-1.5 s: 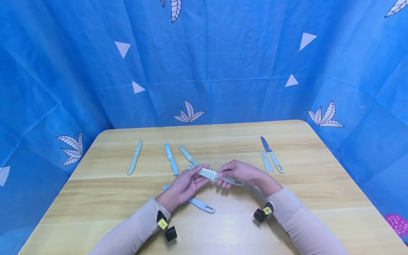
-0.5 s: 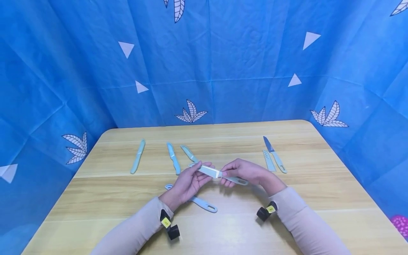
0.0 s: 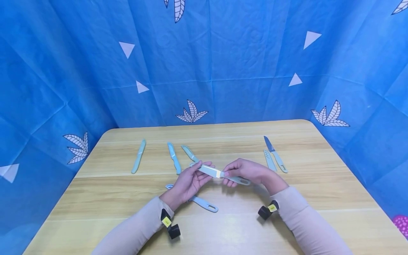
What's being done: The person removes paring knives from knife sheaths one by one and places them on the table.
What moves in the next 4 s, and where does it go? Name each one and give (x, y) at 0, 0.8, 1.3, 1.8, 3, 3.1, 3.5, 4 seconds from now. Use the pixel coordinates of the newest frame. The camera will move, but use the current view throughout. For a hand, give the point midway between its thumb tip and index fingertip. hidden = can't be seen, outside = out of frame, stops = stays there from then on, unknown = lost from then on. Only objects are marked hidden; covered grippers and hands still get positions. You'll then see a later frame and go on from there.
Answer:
paring knife with pale green handle: (225, 176) (227, 176) (229, 176) (230, 176) (235, 175) (237, 175) (238, 174) (242, 173)
pale green knife sheath: (205, 169) (204, 169) (204, 169) (203, 168) (199, 165) (198, 165) (196, 164) (195, 161)
left hand: (202, 163) (201, 162) (200, 162) (199, 161) (194, 159) (194, 159) (192, 157) (190, 155)
right hand: (221, 177) (224, 178) (226, 178) (227, 178) (233, 177) (233, 177) (235, 177) (239, 175)

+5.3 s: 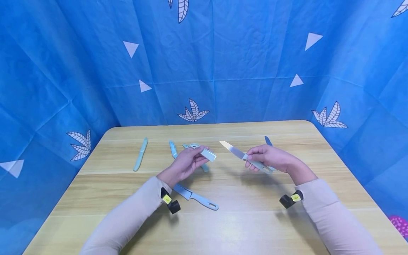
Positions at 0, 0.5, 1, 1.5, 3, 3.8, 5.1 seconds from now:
paring knife with pale green handle: (247, 158) (248, 153) (250, 148) (252, 146) (259, 144) (261, 149) (261, 154)
pale green knife sheath: (205, 152) (212, 149) (217, 147) (222, 145) (240, 147) (246, 152) (255, 158)
left hand: (202, 148) (210, 145) (216, 142) (221, 141) (240, 146) (246, 151) (252, 157)
right hand: (245, 160) (247, 155) (248, 150) (250, 147) (257, 144) (258, 148) (259, 153)

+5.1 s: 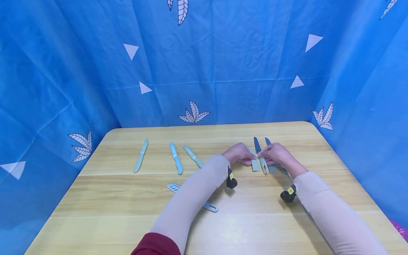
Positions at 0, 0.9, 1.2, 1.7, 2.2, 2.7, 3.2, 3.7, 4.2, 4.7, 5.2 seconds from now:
left hand: (252, 159) (251, 163) (249, 161) (246, 159) (243, 158) (239, 161) (234, 164) (226, 167) (216, 171) (208, 178) (197, 183)
right hand: (258, 155) (260, 158) (260, 157) (260, 154) (256, 153) (250, 153) (244, 156) (236, 160) (230, 167) (222, 175) (215, 183)

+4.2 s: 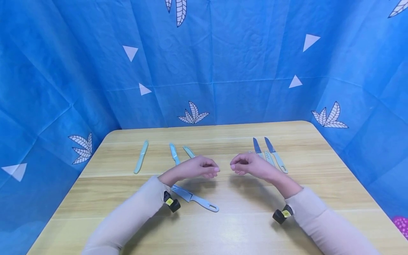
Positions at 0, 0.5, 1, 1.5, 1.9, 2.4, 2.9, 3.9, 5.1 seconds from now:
paring knife with light blue handle: (194, 198) (194, 198) (194, 198) (194, 198) (194, 198) (194, 198) (184, 197) (190, 197) (198, 195)
light blue knife sheath: (182, 193) (182, 193) (182, 193) (182, 193) (182, 193) (182, 193) (179, 192) (182, 194) (190, 192)
left hand: (216, 171) (207, 178) (197, 184) (188, 186) (182, 188) (179, 187) (179, 189) (182, 195) (188, 189)
right hand: (229, 167) (222, 175) (214, 184) (209, 189) (205, 194) (202, 198) (201, 203) (207, 198) (203, 194)

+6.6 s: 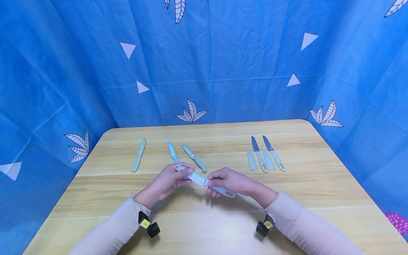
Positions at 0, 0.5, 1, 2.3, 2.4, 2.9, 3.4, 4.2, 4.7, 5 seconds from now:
paring knife with light blue handle: (209, 183) (211, 182) (212, 183) (215, 183) (215, 182) (219, 180) (222, 180) (224, 180) (225, 181) (226, 183)
light blue knife sheath: (194, 177) (196, 174) (198, 176) (201, 177) (201, 177) (206, 175) stops
left hand: (190, 172) (191, 167) (191, 167) (193, 170) (194, 170) (198, 168) (199, 167) unknown
right hand: (204, 186) (206, 184) (207, 184) (212, 185) (212, 185) (216, 183) (219, 182) (221, 183) (222, 184) (223, 185)

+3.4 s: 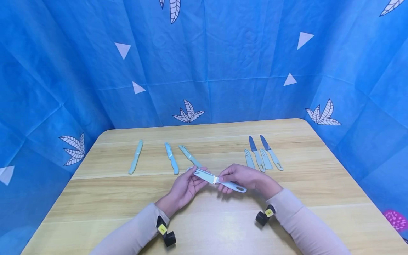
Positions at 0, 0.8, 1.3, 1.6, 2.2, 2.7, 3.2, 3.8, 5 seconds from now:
paring knife with light blue handle: (219, 181) (221, 181) (222, 182) (223, 183) (226, 183) (228, 182) (231, 180) (234, 179) (238, 169)
light blue knife sheath: (204, 175) (204, 175) (204, 176) (204, 176) (202, 175) (200, 173) (199, 171) (198, 170) (199, 166)
right hand: (216, 183) (218, 184) (220, 185) (221, 186) (224, 185) (226, 184) (228, 183) (232, 181) (238, 171)

